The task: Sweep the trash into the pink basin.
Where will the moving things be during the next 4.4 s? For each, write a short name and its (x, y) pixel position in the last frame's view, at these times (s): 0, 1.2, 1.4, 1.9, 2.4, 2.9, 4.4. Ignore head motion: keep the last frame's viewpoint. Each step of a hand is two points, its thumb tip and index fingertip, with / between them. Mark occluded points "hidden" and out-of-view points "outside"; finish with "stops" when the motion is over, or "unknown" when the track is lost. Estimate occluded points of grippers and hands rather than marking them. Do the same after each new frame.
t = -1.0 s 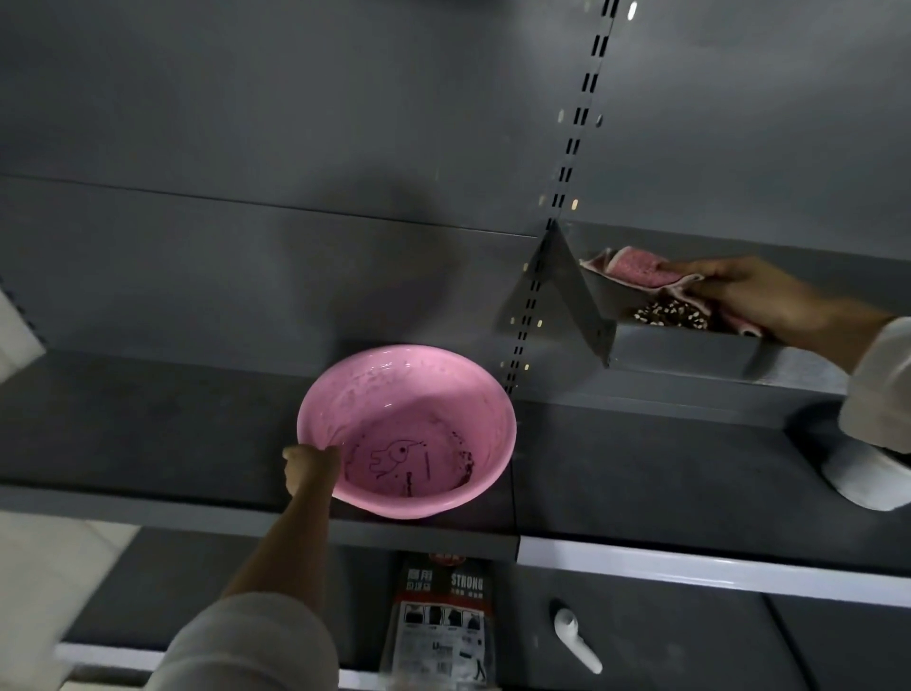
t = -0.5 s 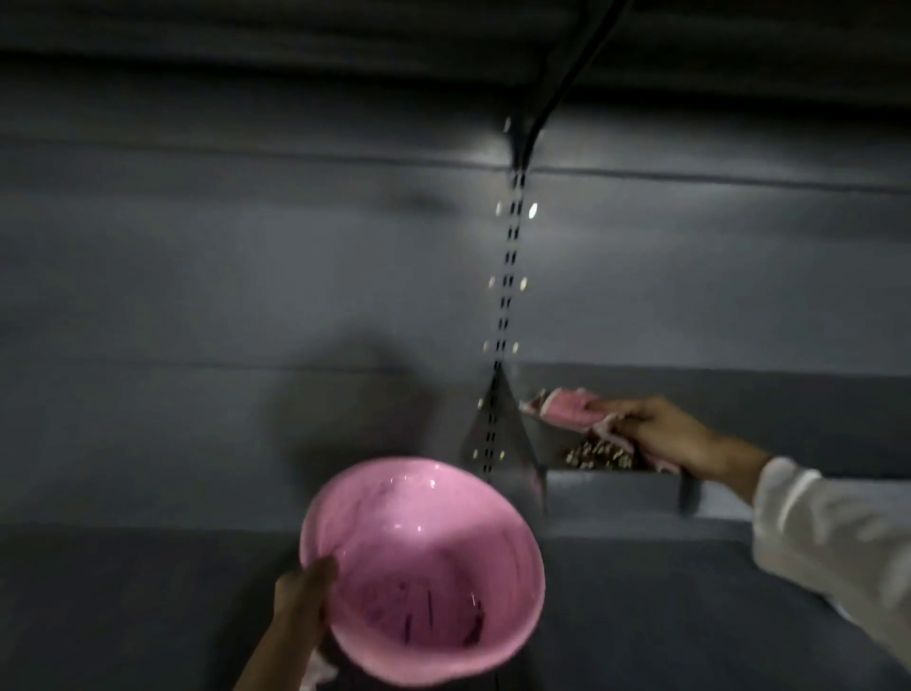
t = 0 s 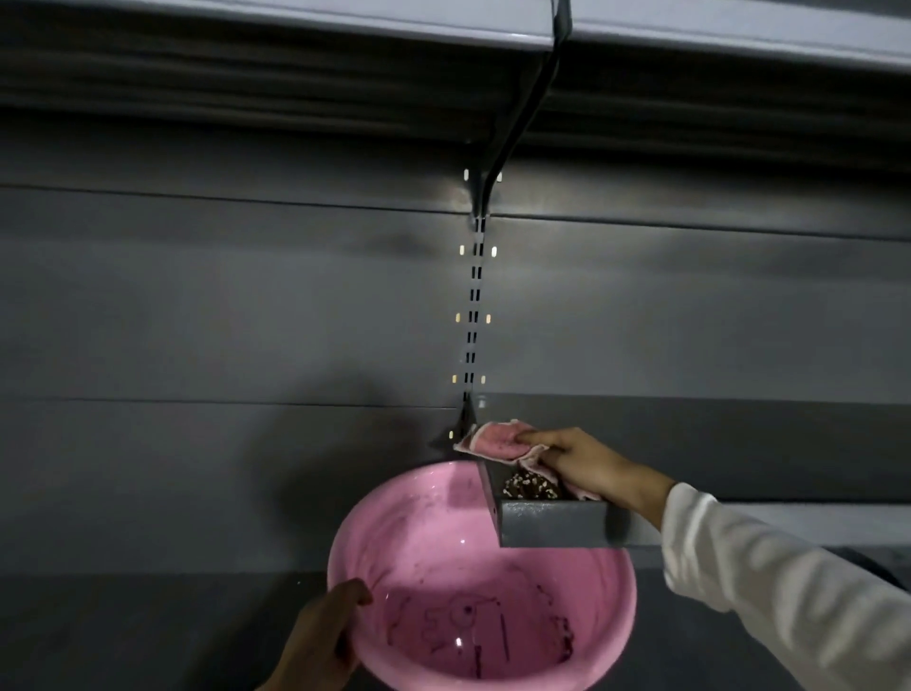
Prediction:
pink plastic basin: (481, 587) (503, 592) (502, 602) (516, 599) (486, 599) (380, 628) (345, 637)
pink cleaning cloth: (504, 442) (518, 444) (423, 484) (609, 439) (440, 461) (327, 534) (372, 629)
pile of dark soil debris: (531, 487) (452, 621) (453, 623) (470, 627) (424, 615) (283, 649) (270, 635)
left hand: (373, 606)/(381, 608) (399, 590)/(404, 577) (401, 595)/(405, 581) (413, 596)/(418, 583) (380, 592)/(392, 581) (276, 613)/(290, 617) (238, 668)/(245, 660)
right hand: (537, 448)/(514, 435) (551, 458)/(519, 441) (462, 469)/(432, 460) (645, 446)/(618, 430) (483, 457)/(450, 443) (369, 524)/(341, 516) (356, 658)/(367, 635)

